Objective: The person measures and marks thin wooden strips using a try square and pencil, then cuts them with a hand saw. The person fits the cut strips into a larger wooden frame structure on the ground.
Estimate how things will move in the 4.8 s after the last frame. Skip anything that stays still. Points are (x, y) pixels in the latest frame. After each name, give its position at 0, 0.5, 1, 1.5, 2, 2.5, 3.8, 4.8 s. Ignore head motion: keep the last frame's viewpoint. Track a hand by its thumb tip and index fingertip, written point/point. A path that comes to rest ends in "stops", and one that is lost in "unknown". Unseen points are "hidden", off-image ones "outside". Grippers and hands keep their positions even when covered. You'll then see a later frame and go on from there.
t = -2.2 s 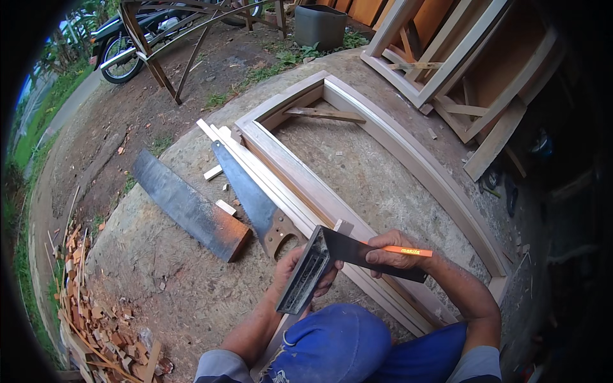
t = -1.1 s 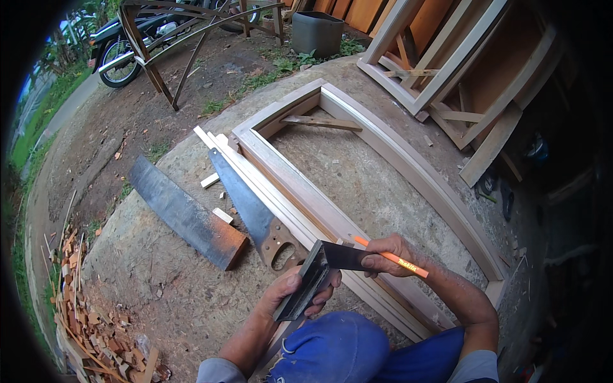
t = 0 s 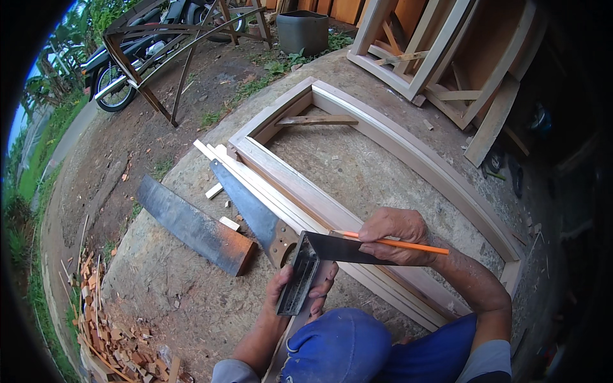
metal try square: (333, 248) (334, 247) (312, 233) (403, 177) (407, 199) stops
orange carpenter pencil: (395, 243) (392, 241) (385, 241) (406, 195) (403, 213) stops
thin pale wooden strip: (297, 323) (298, 321) (289, 314) (211, 280) (166, 233) (165, 223) stops
left hand: (285, 268)/(329, 252) (285, 263)/(326, 246) (268, 249)/(304, 229) (243, 248)/(242, 234) (213, 232)/(218, 223) (213, 222)/(216, 212) (218, 223)/(216, 216) (215, 218)/(214, 217)
right hand: (363, 252)/(364, 241) (362, 250)/(360, 242) (362, 252)/(361, 234) (401, 196)/(412, 187) (406, 222)/(416, 205) (304, 257)/(284, 246) (307, 248)/(301, 232) (304, 248)/(306, 233)

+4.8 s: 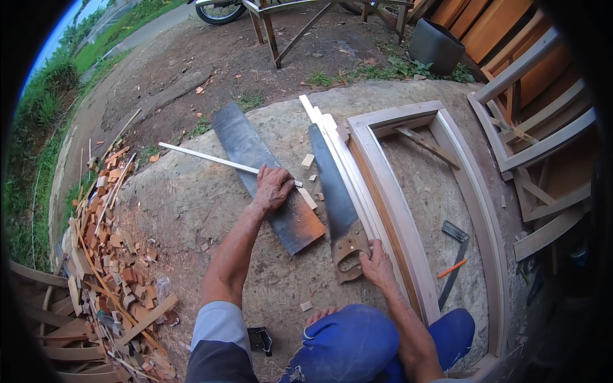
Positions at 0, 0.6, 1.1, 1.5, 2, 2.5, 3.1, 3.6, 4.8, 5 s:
hand saw with wooden handle: (339, 206) (351, 225) (338, 240) (335, 243) (338, 243) (333, 236) (331, 233) (330, 231) (327, 222) (343, 248)
right hand: (362, 256)/(370, 242) (363, 294)/(380, 264) (357, 299)/(368, 272) (354, 300)/(364, 273) (358, 302)/(367, 274) (348, 287)/(356, 259) (347, 290)/(356, 262) (342, 285)/(353, 255) (338, 273)/(349, 243) (351, 301)/(361, 272)

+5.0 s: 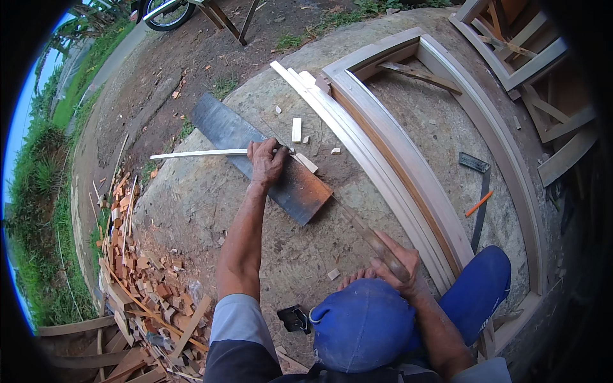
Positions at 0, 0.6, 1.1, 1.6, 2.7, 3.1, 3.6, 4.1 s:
hand saw with wooden handle: (345, 209) (350, 216) (320, 180) (316, 175) (331, 193) (363, 231) (358, 223) (344, 207)
right hand: (372, 263)/(377, 229) (377, 270)/(383, 238) (349, 231)/(352, 197) (346, 227)/(350, 195) (356, 243)/(359, 211) (389, 283)/(396, 252) (380, 274)/(384, 241) (363, 255)/(368, 222)

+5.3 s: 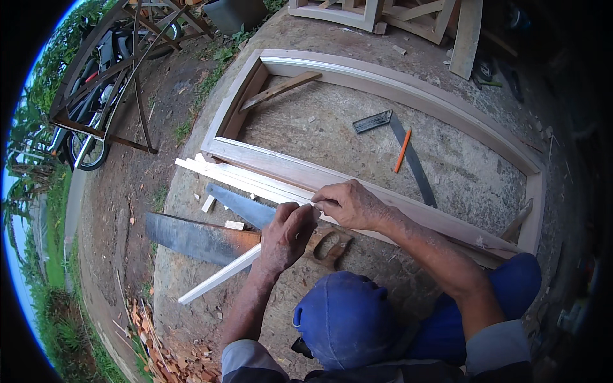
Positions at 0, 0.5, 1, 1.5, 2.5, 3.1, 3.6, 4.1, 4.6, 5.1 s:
orange carpenter pencil: (403, 150) (403, 150) (403, 150) (396, 134) (580, 144) (525, 147) (527, 169) (528, 185) (542, 202) (535, 218)
thin pale wooden strip: (247, 259) (263, 263) (270, 273) (280, 248) (572, 189) (498, 141) (507, 155) (507, 168) (514, 202) (528, 187)
left hand: (310, 225)/(308, 207) (323, 212)/(327, 195) (308, 206)/(300, 184) (338, 211)/(352, 192) (539, 261)/(563, 276) (391, 169)/(399, 145) (425, 161)/(431, 146) (436, 156)/(442, 147) (469, 150)/(479, 143) (499, 181)/(521, 172)
right hand: (318, 206)/(315, 199) (333, 201)/(336, 193) (382, 154)/(380, 147) (386, 155)/(386, 149) (565, 172)/(572, 156) (514, 159)/(505, 135) (522, 163)/(515, 151) (527, 181)/(524, 170) (523, 221)/(535, 209) (521, 229)/(523, 225)

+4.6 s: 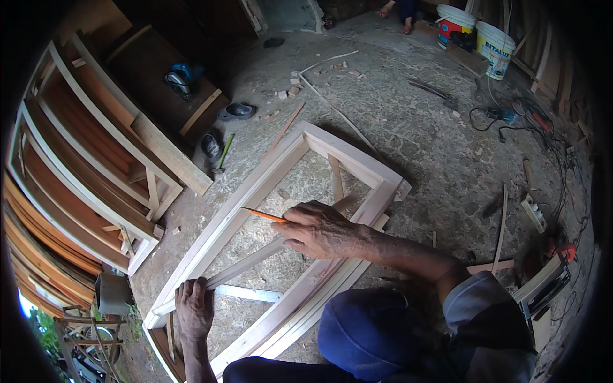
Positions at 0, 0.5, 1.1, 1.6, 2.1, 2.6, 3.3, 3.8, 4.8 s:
orange carpenter pencil: (271, 217) (318, 194) (329, 126) (334, 130) (335, 133) (337, 134) (336, 135) (315, 140) (291, 143)
thin pale wooden strip: (270, 250) (278, 202) (325, 138) (328, 143) (329, 147) (326, 145) (323, 144) (319, 142) (318, 140)
left hand: (209, 292)/(203, 284) (238, 273)/(231, 248) (338, 250)/(335, 235) (358, 243)/(345, 230) (359, 244)/(346, 229) (371, 186)/(360, 182) (382, 177)/(359, 166) (389, 189)/(382, 190) (390, 192)/(387, 195)
right hand: (293, 241)/(280, 226) (324, 220)/(324, 211) (327, 146)/(330, 140) (335, 152)/(338, 146) (340, 157)/(340, 149) (341, 158)/(343, 151) (341, 156)/(341, 149) (306, 166)/(308, 145) (300, 163)/(293, 153)

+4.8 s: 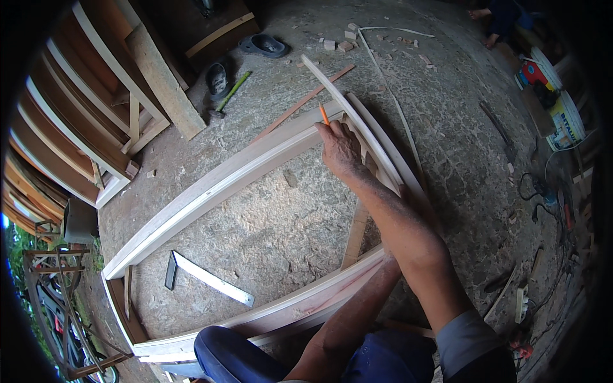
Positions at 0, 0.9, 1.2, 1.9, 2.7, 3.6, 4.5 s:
orange carpenter pencil: (325, 116) (305, 115) (300, 126) (325, 167) (333, 142) stops
long thin pale wooden strip: (211, 192) (211, 192) (212, 204) (243, 226) stops
left hand: (418, 231)/(411, 228) (421, 228)/(417, 229) (422, 224)/(420, 225) (423, 213)/(408, 199) (412, 220)/(398, 202) (410, 223)/(398, 203) (409, 227)/(399, 205)
right hand: (326, 145)/(321, 129) (317, 138)/(312, 130) (315, 151)/(308, 140) (321, 160)/(324, 149) (334, 130)/(333, 135) (334, 129)/(338, 135) (330, 132)/(332, 137)

